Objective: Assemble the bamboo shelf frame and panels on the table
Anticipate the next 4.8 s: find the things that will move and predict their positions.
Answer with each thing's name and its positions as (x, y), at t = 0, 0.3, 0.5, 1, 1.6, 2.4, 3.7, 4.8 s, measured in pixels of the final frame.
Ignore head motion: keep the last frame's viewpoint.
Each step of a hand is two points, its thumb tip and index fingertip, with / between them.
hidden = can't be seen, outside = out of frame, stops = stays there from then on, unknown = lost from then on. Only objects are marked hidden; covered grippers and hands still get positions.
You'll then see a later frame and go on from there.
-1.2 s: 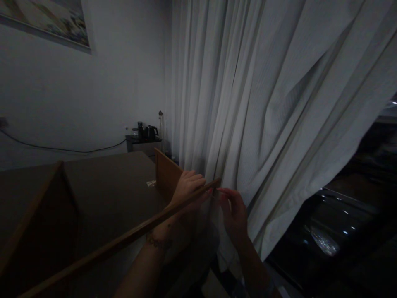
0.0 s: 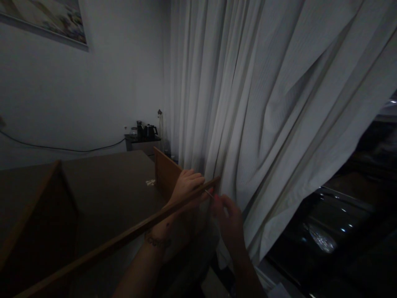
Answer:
right hand: (216, 197)/(214, 211) (215, 199)/(214, 198) (216, 204)/(211, 201) (214, 206)/(211, 201) (212, 208)/(213, 204) (215, 197)/(215, 205) (218, 198)/(212, 196) (219, 199)/(217, 197)

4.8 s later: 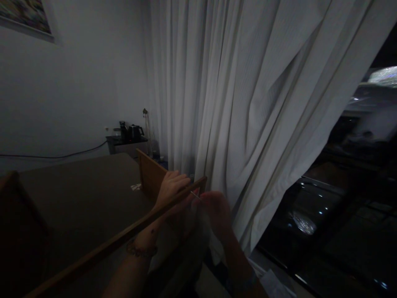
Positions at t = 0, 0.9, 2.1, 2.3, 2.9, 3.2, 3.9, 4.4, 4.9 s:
right hand: (205, 199)/(203, 197) (204, 201)/(200, 208) (204, 204)/(198, 201) (204, 205)/(198, 203) (199, 213)/(199, 205) (197, 213)/(201, 206) (203, 200)/(205, 206) (208, 190)/(202, 190) (204, 201)/(200, 196)

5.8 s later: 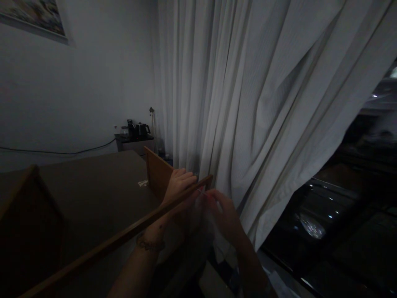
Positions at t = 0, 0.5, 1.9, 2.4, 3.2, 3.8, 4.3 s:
right hand: (207, 197)/(203, 200) (212, 201)/(200, 198) (211, 204)/(203, 204) (209, 203)/(202, 205) (202, 208)/(201, 203) (205, 207)/(202, 203) (206, 207)/(202, 205)

